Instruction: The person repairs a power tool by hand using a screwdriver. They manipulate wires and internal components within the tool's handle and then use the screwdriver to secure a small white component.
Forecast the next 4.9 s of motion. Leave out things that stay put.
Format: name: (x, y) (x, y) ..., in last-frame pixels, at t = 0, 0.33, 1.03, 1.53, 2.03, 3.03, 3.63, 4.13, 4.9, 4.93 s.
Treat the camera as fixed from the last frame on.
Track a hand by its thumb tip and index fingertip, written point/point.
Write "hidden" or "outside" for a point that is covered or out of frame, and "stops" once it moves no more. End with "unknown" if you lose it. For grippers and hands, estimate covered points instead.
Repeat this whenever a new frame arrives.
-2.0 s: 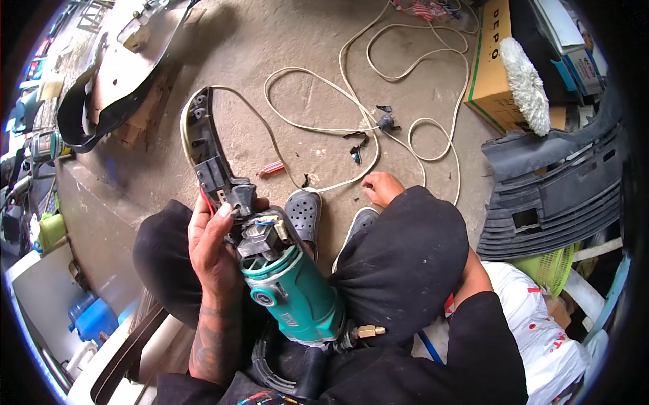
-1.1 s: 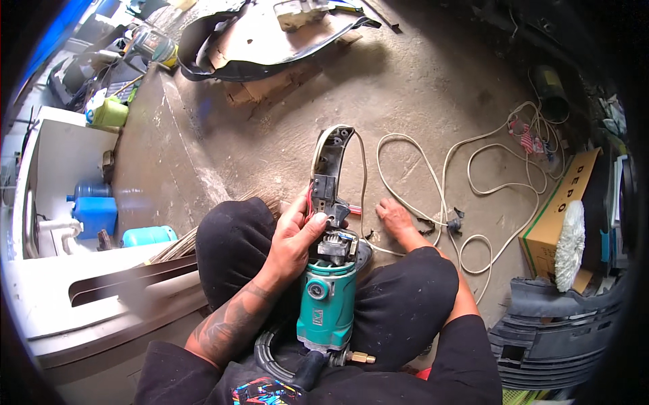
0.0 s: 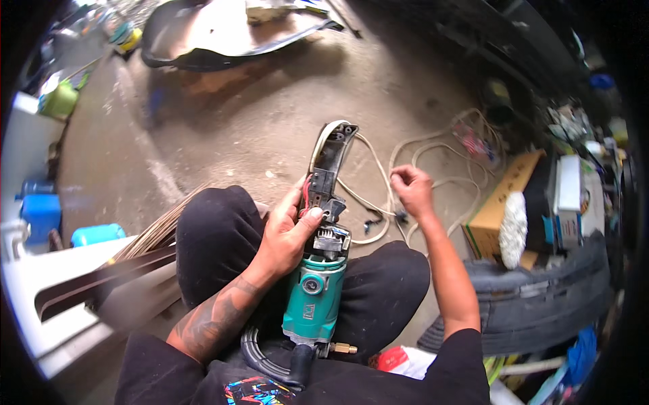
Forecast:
teal power polisher with open handle and cord: (322, 263) (355, 319) (343, 372) (353, 363) (351, 364) (348, 362) (348, 364) (346, 363) stops
left hand: (324, 210)/(320, 177) (379, 271)/(386, 228) (374, 339)/(392, 282) (374, 331)/(392, 278) (387, 322)/(406, 272) (384, 320)/(401, 272) stops
right hand: (394, 178)/(393, 175) (419, 264)/(421, 255) (405, 326)/(405, 329) (415, 332)/(418, 339) (404, 325)/(402, 319) (398, 326)/(397, 321) (393, 331)/(400, 330) (398, 331)/(399, 325) (399, 324)/(392, 319) (399, 322)/(392, 318)

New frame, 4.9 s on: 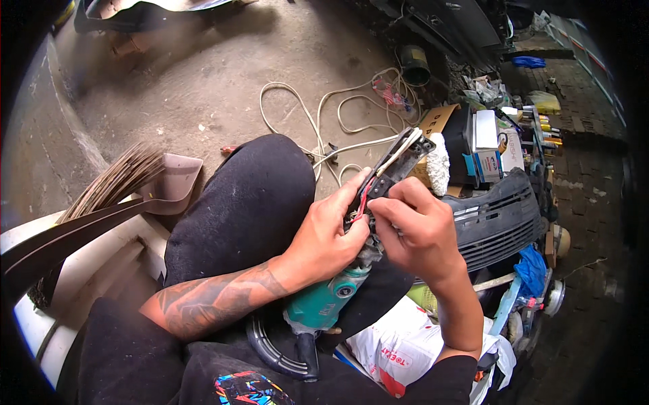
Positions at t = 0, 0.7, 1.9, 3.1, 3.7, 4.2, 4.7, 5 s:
teal power polisher with open handle and cord: (338, 281) (331, 268) (238, 204) (305, 238) (336, 257) (332, 257) stops
red screwdriver handle: (228, 151) hidden hidden hidden (498, 274) (487, 243) (460, 257) (444, 255)
metal screwdriver shaft: hidden hidden hidden hidden (464, 231) (440, 206) (429, 219) (418, 222)
left hand: (363, 219)/(364, 172) (348, 210)/(345, 159) (235, 138)/(234, 116) (313, 178)/(311, 132) (352, 194)/(350, 149) (348, 190)/(343, 143) stops
right hand: (383, 215)/(379, 206) (381, 192)/(390, 176) (304, 102)/(306, 103) (345, 232)/(338, 233) (472, 240)/(494, 231) (449, 212)/(468, 197) (430, 223)/(444, 210) (409, 222)/(427, 210)

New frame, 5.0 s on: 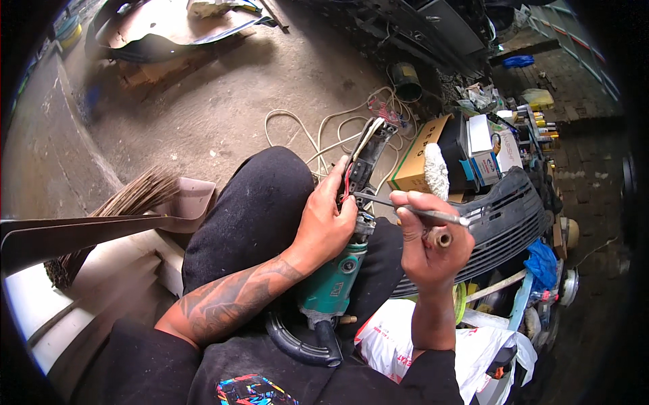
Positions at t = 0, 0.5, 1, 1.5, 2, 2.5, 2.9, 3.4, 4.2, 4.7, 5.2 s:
red screwdriver handle: (438, 239) (457, 239) (399, 204) (440, 208) (458, 216) (468, 222) (481, 223) (482, 223) (462, 250) (459, 258) (442, 312)
metal screwdriver shaft: (408, 208) (425, 205) (388, 183) (418, 184) (428, 191) (428, 202) (435, 200) (433, 199) (414, 218) (412, 220) (406, 249)
left hand: (349, 198)/(343, 157) (349, 196)/(342, 156) (346, 199)/(340, 162) (346, 198)/(340, 157) (347, 198)/(339, 156) (347, 198)/(339, 156) (346, 200)/(355, 185) (350, 198)/(357, 192) (356, 188)/(365, 194) stops
right hand: (401, 210)/(413, 196) (415, 208)/(431, 193) (381, 187)/(390, 172) (410, 186)/(419, 169) (423, 193)/(432, 177) (436, 203)/(443, 190) (455, 201)/(462, 187) (458, 203)/(463, 188) (445, 229)/(454, 223) (440, 234)/(452, 228) (413, 270)/(434, 268)

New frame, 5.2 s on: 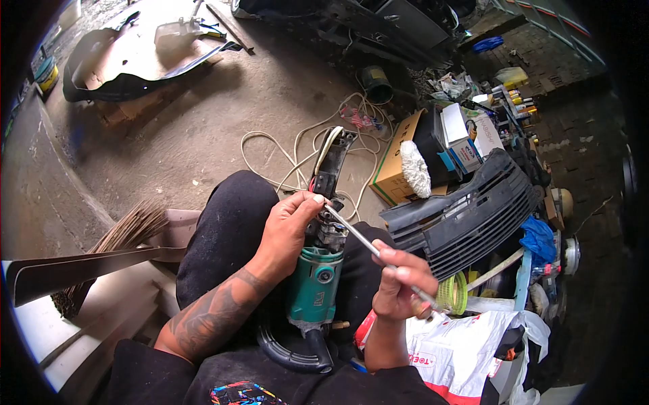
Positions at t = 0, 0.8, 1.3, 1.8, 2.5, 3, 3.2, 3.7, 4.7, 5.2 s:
teal power polisher with open handle and cord: (319, 260) (319, 259) (318, 261) (319, 261) (318, 261) (315, 262) (312, 269) (307, 273) (318, 256) (318, 256)
red screwdriver handle: (421, 307) (373, 336) (427, 284) (425, 264) (390, 243) (364, 258) (338, 272) (330, 270) (329, 190) (434, 194)
metal screwdriver shaft: (374, 250) (355, 261) (377, 236) (374, 226) (360, 218) (363, 229) (348, 242) (344, 235) (335, 169) (346, 166)
left hand: (320, 198)/(330, 207) (323, 205)/(327, 212) (327, 235)/(318, 235) (325, 240)/(318, 241) (327, 239)/(322, 240) (317, 229)/(285, 171) (316, 225)/(267, 153) (303, 229)/(296, 154) (338, 196)/(355, 152) (345, 182)/(354, 164)
right hand: (385, 269)/(406, 265) (358, 309)/(363, 297) (394, 255)/(404, 254) (387, 237)/(393, 233) (355, 220)/(370, 212) (337, 226)/(373, 229) (319, 244)/(360, 239) (311, 243)/(353, 230) (315, 186)/(337, 186) (422, 205)/(439, 170)

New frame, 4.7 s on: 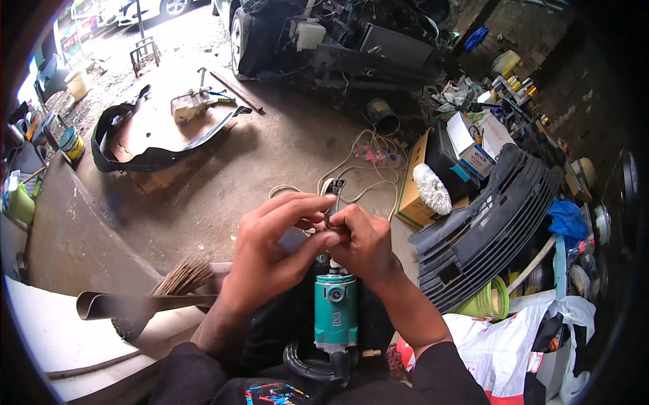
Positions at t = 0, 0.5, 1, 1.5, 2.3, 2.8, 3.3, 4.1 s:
red screwdriver handle: (333, 229) (401, 216) (368, 203) (360, 201) hidden hidden hidden hidden
metal screwdriver shaft: (330, 213) (337, 208) (344, 219) (342, 217) hidden hidden hidden (343, 242)
left hand: (330, 233)/(334, 199) (339, 221)/(343, 206) (349, 225)/(352, 212) (348, 223)/(350, 211) (357, 205)/(350, 184) (355, 214)/(346, 184) (342, 225)/(338, 190) (349, 168)/(349, 175)
right hand: (321, 228)/(338, 225) (393, 226)/(401, 195) (406, 196)/(381, 187) (398, 195)/(365, 185) (358, 187)/(375, 171) (344, 196)/(359, 172) (350, 209)/(354, 194) (392, 255)/(411, 248)

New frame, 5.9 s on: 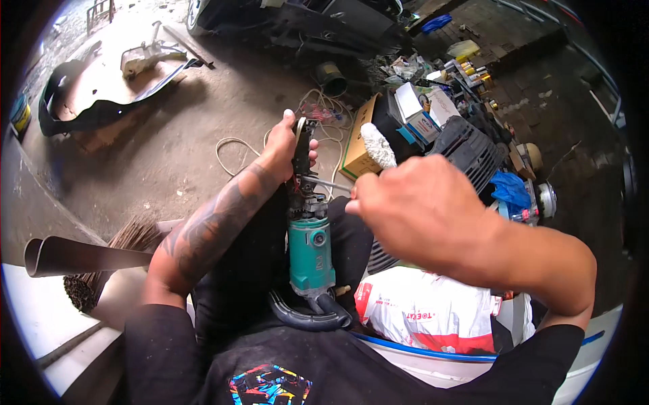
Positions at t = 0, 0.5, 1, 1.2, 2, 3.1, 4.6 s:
red screwdriver handle: hidden (442, 166) (368, 183) (346, 187) (336, 181) (371, 163) (353, 97)
metal screwdriver shaft: (327, 183) (454, 97) (387, 128) (357, 119) (333, 114) (386, 102) (374, 60)
left hand: (290, 110)/(310, 129) (293, 113)/(332, 163) (279, 123)/(305, 157) (288, 123)/(305, 156) (285, 124)/(327, 170) (298, 135)/(324, 147) (292, 135)/(317, 141)
right hand: (369, 210)/(392, 201) (458, 156)/(436, 153) (366, 177)/(357, 181) (316, 193)/(336, 182) (311, 196)/(324, 182) (349, 161)/(358, 162) (329, 100)/(343, 98)

